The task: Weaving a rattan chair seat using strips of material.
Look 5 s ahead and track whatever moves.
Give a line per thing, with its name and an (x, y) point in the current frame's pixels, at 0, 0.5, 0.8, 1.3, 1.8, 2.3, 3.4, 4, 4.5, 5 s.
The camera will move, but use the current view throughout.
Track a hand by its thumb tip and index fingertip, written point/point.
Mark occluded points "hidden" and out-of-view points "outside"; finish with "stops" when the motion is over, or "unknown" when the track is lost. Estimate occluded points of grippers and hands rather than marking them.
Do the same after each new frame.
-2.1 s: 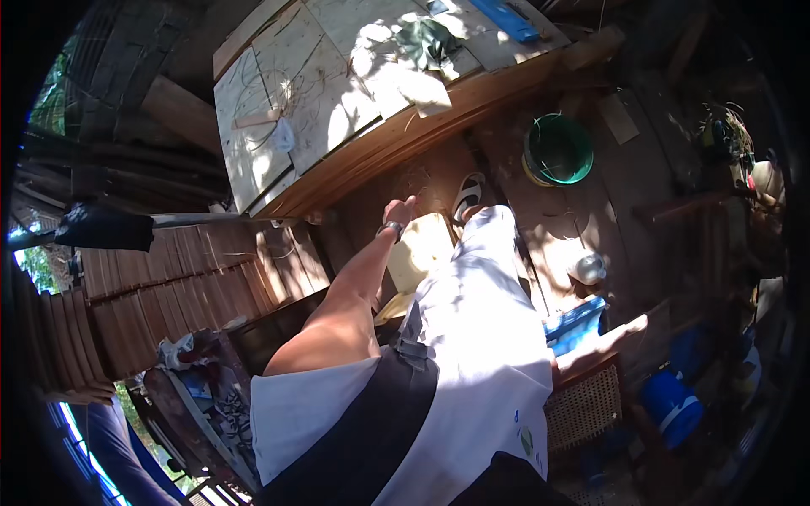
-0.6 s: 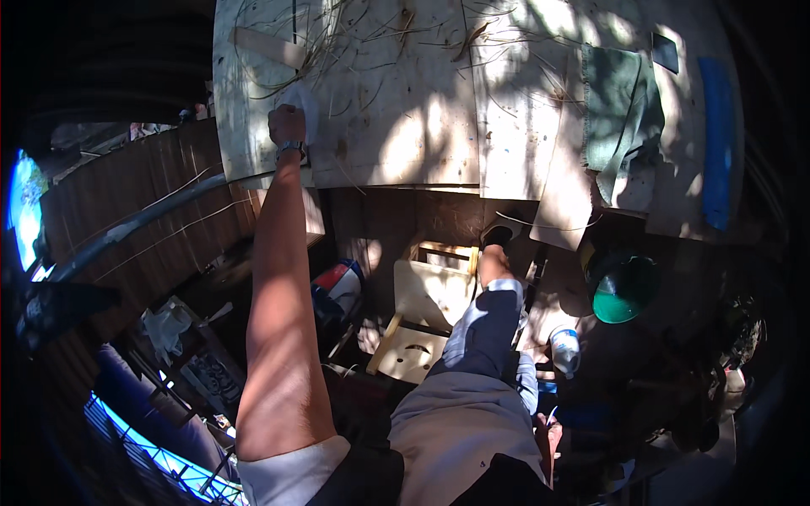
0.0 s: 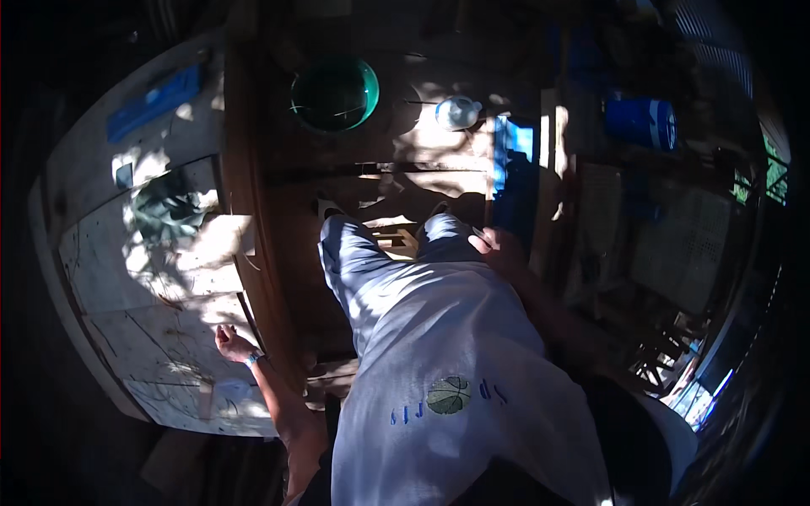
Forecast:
wooden-handled hammer: hidden (594, 294) (591, 289) (598, 283) (601, 245) (608, 202) (611, 240) (622, 262) stops
small metal cutting tool: hidden hidden hidden hidden hidden hidden hidden (586, 210) (615, 278) (585, 263)
left hand: (219, 329)/(218, 327) (519, 184)/(516, 174) (571, 196)/(571, 190) (572, 176)/(573, 171) (573, 174)/(575, 166) (574, 175)/(577, 165) (575, 217)/(581, 207) (574, 213)/(580, 197) (597, 268)/(602, 258) (583, 256)/(579, 253)
right hand: (475, 239)/(482, 238) (576, 285)/(575, 285) (590, 289)/(593, 286) (593, 300)/(596, 295) (591, 267)/(594, 259) (588, 219)/(599, 203) (591, 229)/(598, 222) (587, 214)/(586, 217) (611, 276)/(607, 274) (585, 264)/(582, 266)

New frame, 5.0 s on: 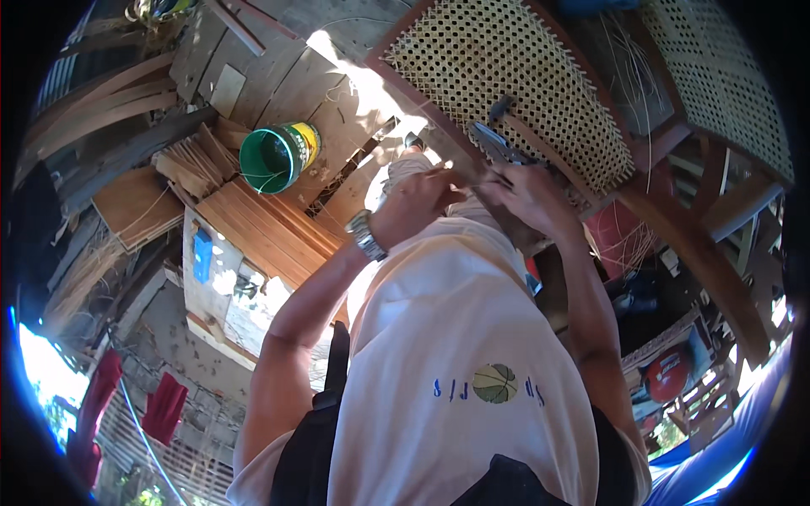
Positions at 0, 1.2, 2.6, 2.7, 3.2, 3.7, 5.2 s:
small metal cutting tool: (501, 178) hidden (509, 89) (503, 91) (509, 90) (515, 90) (485, 69)
thin rattan strip: (463, 185) (418, 111) (368, 78) (378, 62) (431, 69) (482, 80) hidden
left hand: (457, 190)/(456, 185) (434, 64)/(432, 64) (476, 83)/(475, 78) (472, 77)/(470, 73) (449, 69)/(444, 64) (460, 78)/(458, 76) (402, 75)/(386, 72)
right hand: (495, 185)/(502, 184) (469, 92)/(474, 82) (502, 92)/(514, 102) (500, 96)/(511, 104) (476, 89)/(483, 83) (512, 90)/(524, 98) (484, 78)/(499, 75)

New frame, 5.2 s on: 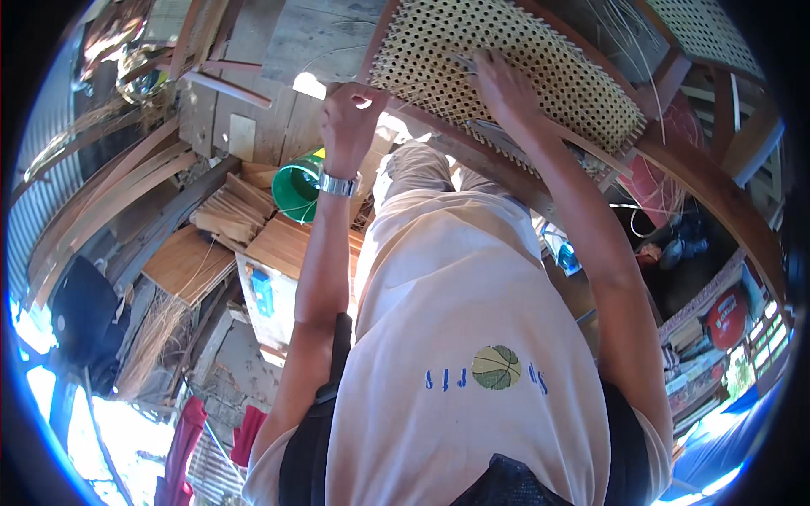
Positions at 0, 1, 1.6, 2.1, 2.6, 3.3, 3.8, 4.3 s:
small metal cutting tool: (466, 62) (467, 68) (614, 108) (524, 112) (488, 78) (486, 68) (493, 68) (499, 68)
thin rattan strip: hidden (420, 82) (424, 99) (427, 116) (461, 74) hidden hidden hidden
left hand: (388, 97)/(373, 99) (417, 81)/(418, 81) (543, 99)/(532, 88) (473, 142)/(473, 137) (449, 67)/(439, 64) (465, 67)/(461, 63) (475, 63)/(466, 59) (477, 63)/(469, 60)
right hand: (468, 72)/(481, 63) (477, 73)/(486, 65) (598, 114)/(603, 115) (516, 134)/(526, 127) (502, 85)/(504, 76) (487, 68)/(500, 70) (516, 77)/(516, 68) (502, 69)/(505, 68)

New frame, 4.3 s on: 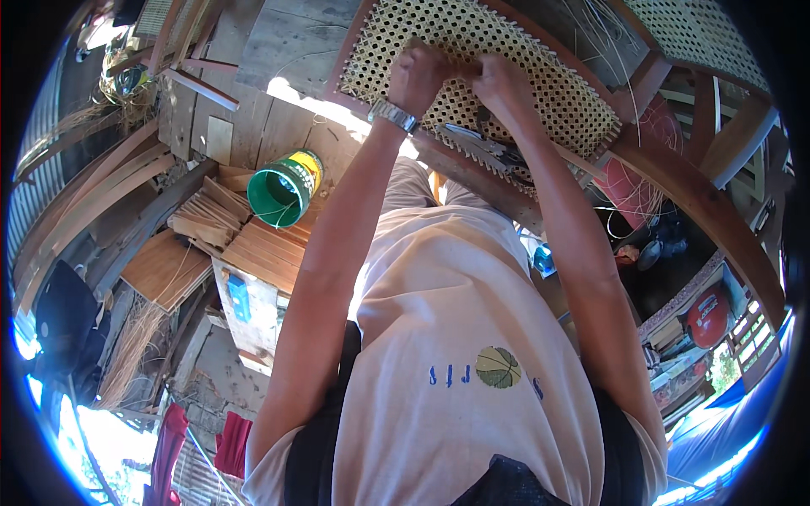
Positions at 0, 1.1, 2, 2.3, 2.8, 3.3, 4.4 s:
small metal cutting tool: (471, 72) (478, 60) (481, 76) (478, 74) (555, 59) (472, 60) (472, 52)
thin rattan strip: hidden hidden (466, 77) (465, 71) hidden hidden (434, 70)
left hand: (448, 68)/(441, 64) (457, 71)/(453, 60) (452, 65)/(442, 63) (458, 66)/(448, 63) (437, 71)/(431, 62) (420, 101)/(408, 105) (429, 76)/(424, 73)
right hand: (473, 73)/(477, 72) (481, 74)/(491, 71) (496, 82)/(493, 79) (484, 75)/(489, 73) (534, 65)/(551, 72) (480, 74)/(483, 70) (479, 72)/(488, 63)

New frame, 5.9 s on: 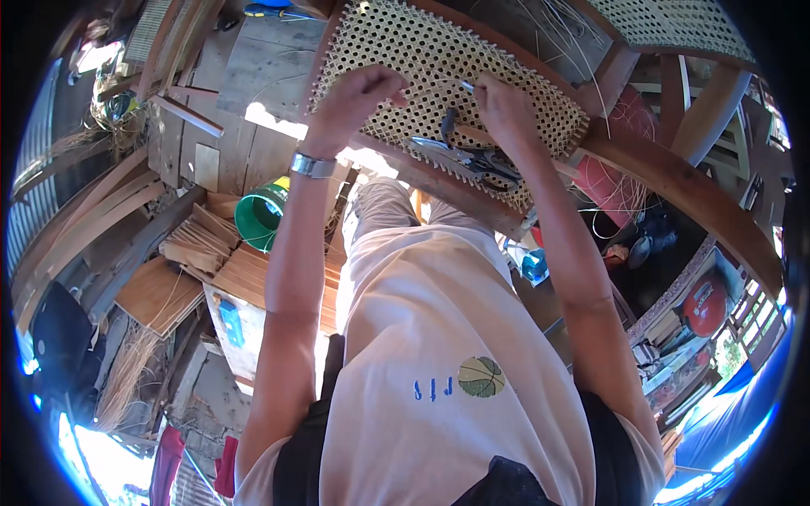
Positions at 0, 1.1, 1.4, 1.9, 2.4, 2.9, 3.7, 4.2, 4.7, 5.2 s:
small metal cutting tool: (468, 87) (460, 81) (468, 80) (507, 71) (484, 75) (463, 80) (492, 78) (493, 76) (500, 72) (497, 64)
thin rattan strip: (430, 86) (442, 85) (437, 78) (483, 70) (465, 73) (447, 76) (477, 74) (478, 75) (463, 73) (445, 72)
left hand: (398, 79)/(403, 86) (420, 75)/(419, 78) (394, 75)/(403, 75) (470, 74)/(467, 71) (435, 70)/(425, 66) (434, 67)/(425, 71) (467, 74)/(459, 72) (464, 73)/(451, 70) (434, 79)/(423, 75) (419, 74)/(412, 76)
right hand: (478, 90)/(484, 89) (459, 80)/(468, 76) (467, 77)/(487, 79) (495, 74)/(513, 76) (476, 81)/(476, 80) (471, 79)/(476, 77) (492, 81)/(504, 84) (484, 77)/(494, 80) (501, 71)/(523, 73) (491, 75)/(506, 74)

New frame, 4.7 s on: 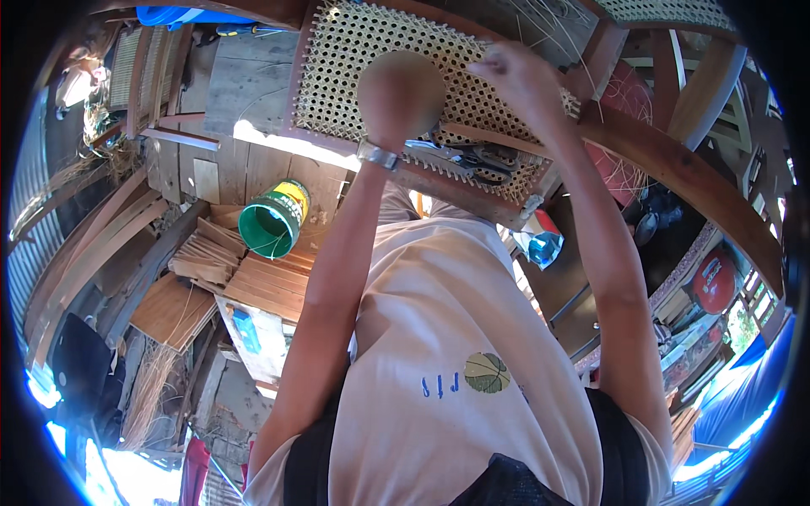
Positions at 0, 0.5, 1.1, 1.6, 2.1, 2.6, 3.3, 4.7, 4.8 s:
small metal cutting tool: (483, 65) (480, 55) (496, 79) (484, 93) (556, 79) (587, 88) (477, 71) (514, 63) (497, 64)
thin rattan strip: (446, 69) (427, 71) (466, 69) hidden hidden hidden hidden hidden hidden
long rattan strip: hidden hidden hidden (537, 44) (522, 55) (531, 52) (447, 70) (494, 56) (482, 59)
left hand: (417, 78)/(406, 75) (400, 76)/(393, 78) (418, 81)/(408, 81) (414, 84)/(404, 82) (411, 87)/(408, 85) (474, 61)/(477, 53) (435, 57)/(433, 58) (484, 64)/(478, 54) (473, 61)/(465, 57)
right hand: (483, 64)/(507, 63) (475, 68)/(491, 65) (472, 73)/(479, 73) (522, 56)/(513, 53) (591, 41)/(584, 42) (614, 35)/(598, 38) (488, 74)/(492, 72) (510, 62)/(525, 67) (498, 69)/(506, 67)

